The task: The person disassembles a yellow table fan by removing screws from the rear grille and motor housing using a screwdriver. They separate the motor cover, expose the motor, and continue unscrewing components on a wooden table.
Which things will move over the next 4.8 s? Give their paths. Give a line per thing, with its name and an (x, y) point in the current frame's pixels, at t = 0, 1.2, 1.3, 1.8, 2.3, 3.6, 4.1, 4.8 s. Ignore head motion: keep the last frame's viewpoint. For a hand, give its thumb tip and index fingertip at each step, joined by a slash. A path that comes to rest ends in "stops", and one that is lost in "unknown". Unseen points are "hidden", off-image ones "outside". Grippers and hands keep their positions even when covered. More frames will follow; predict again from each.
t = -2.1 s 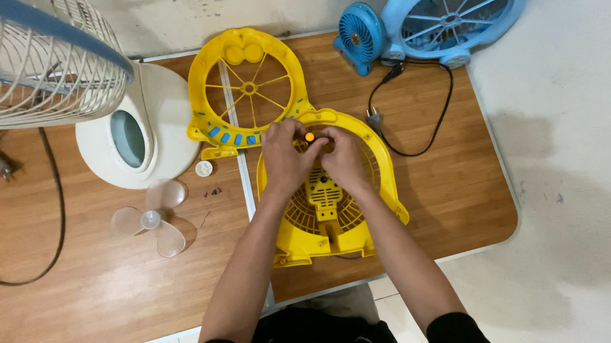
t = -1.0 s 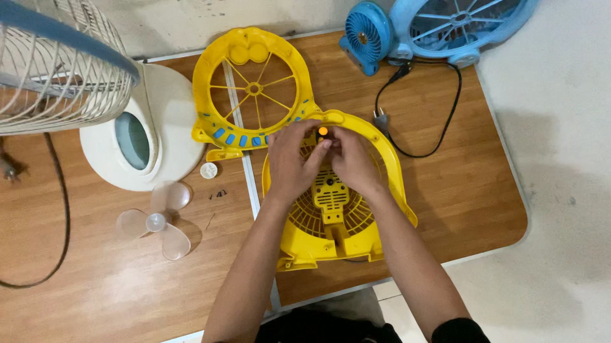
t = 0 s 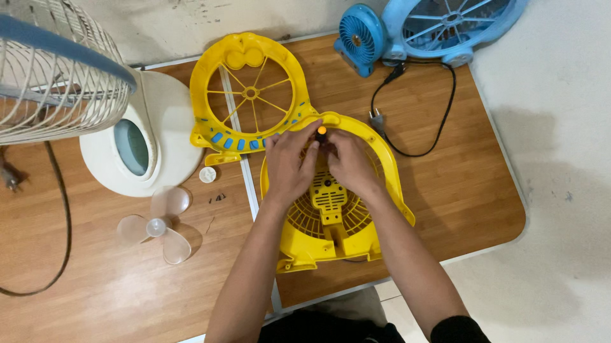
black and orange screwdriver: (322, 134) (314, 145) (313, 148) (307, 148) (297, 143) (296, 144) (297, 144) (270, 143)
left hand: (317, 147)/(320, 121) (329, 152)/(315, 137) (332, 153)/(313, 142) (326, 148)/(308, 143) (315, 142)/(300, 134) (311, 144)/(298, 134) (313, 143)/(299, 133) (279, 137)/(267, 115)
right hand: (329, 151)/(320, 139) (328, 163)/(324, 151) (325, 160)/(320, 145) (316, 161)/(308, 141) (310, 159)/(310, 148) (311, 159)/(316, 154) (314, 159)/(314, 148) (316, 157)/(319, 151)

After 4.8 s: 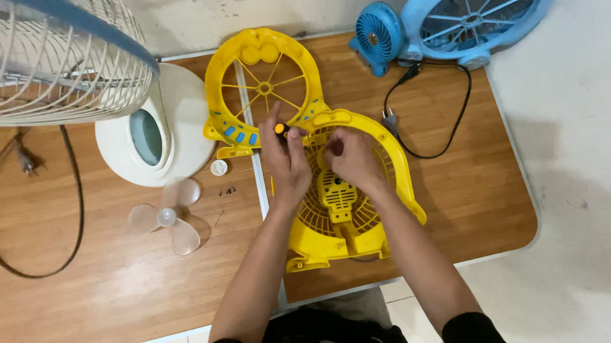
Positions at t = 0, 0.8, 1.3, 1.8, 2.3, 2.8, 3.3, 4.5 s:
black and orange screwdriver: (284, 134) hidden hidden hidden (199, 186) (300, 178) (312, 177) hidden
short metal screw: hidden (252, 191) (221, 193) (227, 194) stops
left hand: (292, 129)/(282, 107) (248, 208)/(237, 193) (197, 210)/(187, 200) (204, 201)/(218, 191) (210, 203)/(213, 181) (313, 217)/(309, 182) (315, 213)/(324, 174) (324, 212)/(321, 170)
right hand: (326, 152)/(330, 147) (251, 196)/(251, 173) (222, 200)/(213, 187) (238, 203)/(238, 199) (233, 184)/(217, 171) (338, 193)/(330, 159) (353, 209)/(338, 163) (356, 203)/(344, 162)

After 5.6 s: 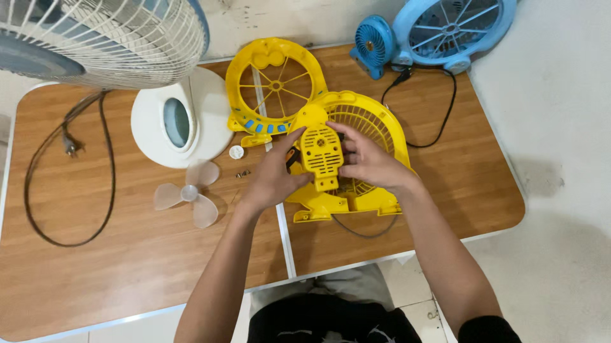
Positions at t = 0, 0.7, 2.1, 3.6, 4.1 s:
black and orange screwdriver: (291, 158) (254, 181) (240, 175) (224, 184) (218, 187)
yellow slotted motor cover: (320, 149) (285, 164) (273, 162) (251, 165) (242, 170)
left hand: (312, 176)/(302, 126) (280, 195)/(269, 148) (264, 184)/(254, 150) (245, 184)/(233, 155) (241, 190)/(227, 161)
right hand: (341, 174)/(328, 125) (305, 176)/(297, 145) (291, 168)/(288, 148) (250, 187)/(246, 172) (240, 187)/(240, 179)

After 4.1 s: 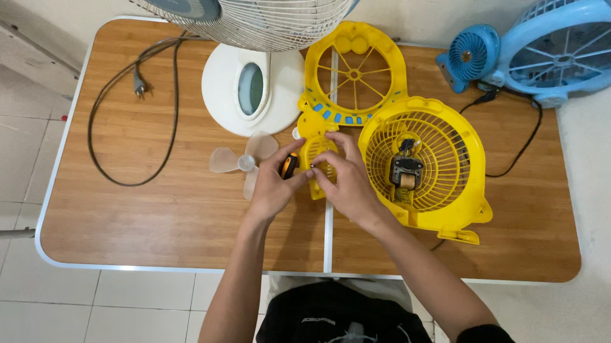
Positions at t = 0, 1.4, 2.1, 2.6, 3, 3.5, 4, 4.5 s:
black and orange screwdriver: (289, 166) (259, 154) (270, 149) (291, 155) (307, 157) (313, 158) (308, 158) (298, 156)
yellow slotted motor cover: (318, 154) (285, 150) (301, 144) (322, 149) (336, 152) (340, 151) (335, 150) (323, 147)
left hand: (313, 174)/(304, 141) (274, 160)/(273, 135) (286, 154)/(285, 127) (308, 163)/(306, 131) (327, 163)/(320, 137) (338, 160)/(329, 134) (332, 159)/(322, 133) (322, 156)/(310, 131)
right hand: (314, 172)/(316, 163) (323, 152)/(321, 147) (318, 142)/(310, 146) (341, 149)/(331, 147) (357, 155)/(349, 148) (362, 154)/(354, 146) (357, 151)/(349, 142) (339, 159)/(338, 153)

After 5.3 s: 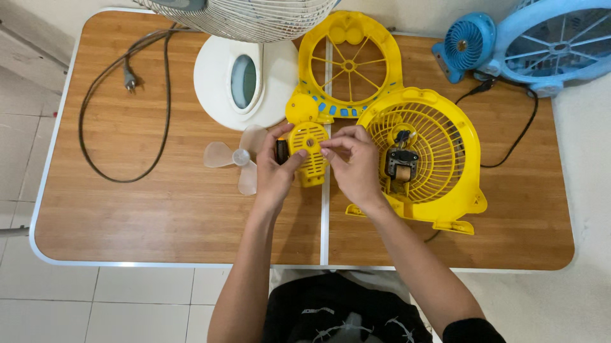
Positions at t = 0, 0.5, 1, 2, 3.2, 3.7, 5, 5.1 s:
black and orange screwdriver: (282, 152) (252, 148) (249, 149) (255, 148) hidden (224, 146) hidden hidden
yellow slotted motor cover: (307, 142) (278, 138) (275, 144) (281, 141) (291, 142) (270, 151) (259, 159) (261, 165)
translucent three-blade propeller: (241, 157) (241, 157) (241, 157) (241, 157) (235, 167) (215, 168) stops
long metal screw: (322, 148) (321, 125) (304, 145) hidden hidden hidden (316, 144) (316, 144)
left hand: (304, 152)/(293, 126) (275, 145)/(260, 125) (271, 148)/(258, 128) (274, 145)/(264, 126) (242, 154)/(235, 151) (231, 148)/(220, 138) (245, 162)/(237, 144) (247, 159)/(239, 142)
right hand: (323, 151)/(321, 145) (325, 131)/(318, 118) (305, 143)/(307, 135) (283, 165)/(278, 107) (283, 176)/(287, 118) (260, 182)/(268, 126) (266, 174)/(265, 137) (274, 164)/(273, 134)

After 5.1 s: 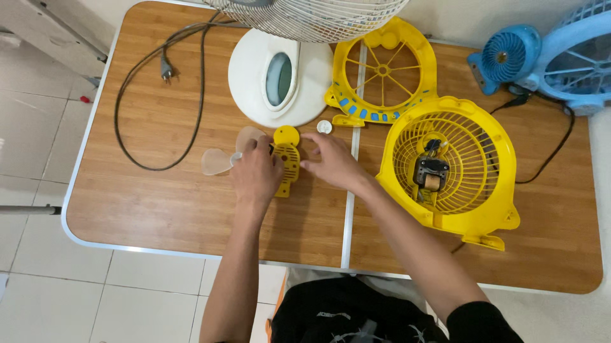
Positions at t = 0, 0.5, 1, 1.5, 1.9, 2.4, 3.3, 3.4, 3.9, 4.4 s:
black and orange screwdriver: hidden (336, 150) hidden hidden hidden hidden (441, 161) (443, 155) (435, 154) (440, 156)
yellow rear fan grille housing: (449, 170) (449, 170) (458, 172) (454, 171) (451, 176) (438, 186) (436, 186) (436, 185) (441, 177) (441, 177)
left hand: (276, 159)/(269, 142) (344, 156)/(340, 139) (417, 160)/(420, 150) (424, 177)/(424, 167) (423, 183)/(423, 171) (411, 195)/(411, 179) (442, 170)/(438, 156) (440, 165)/(446, 144) (438, 163)/(444, 142) (442, 166)/(451, 145)
right hand: (303, 166)/(303, 136) (357, 153)/(357, 133) (455, 169)/(456, 149) (446, 193)/(452, 167) (440, 197)/(450, 167) (431, 205)/(436, 178) (426, 192)/(430, 170) (425, 191)/(426, 172) (432, 178)/(430, 166) (431, 178)/(431, 164)

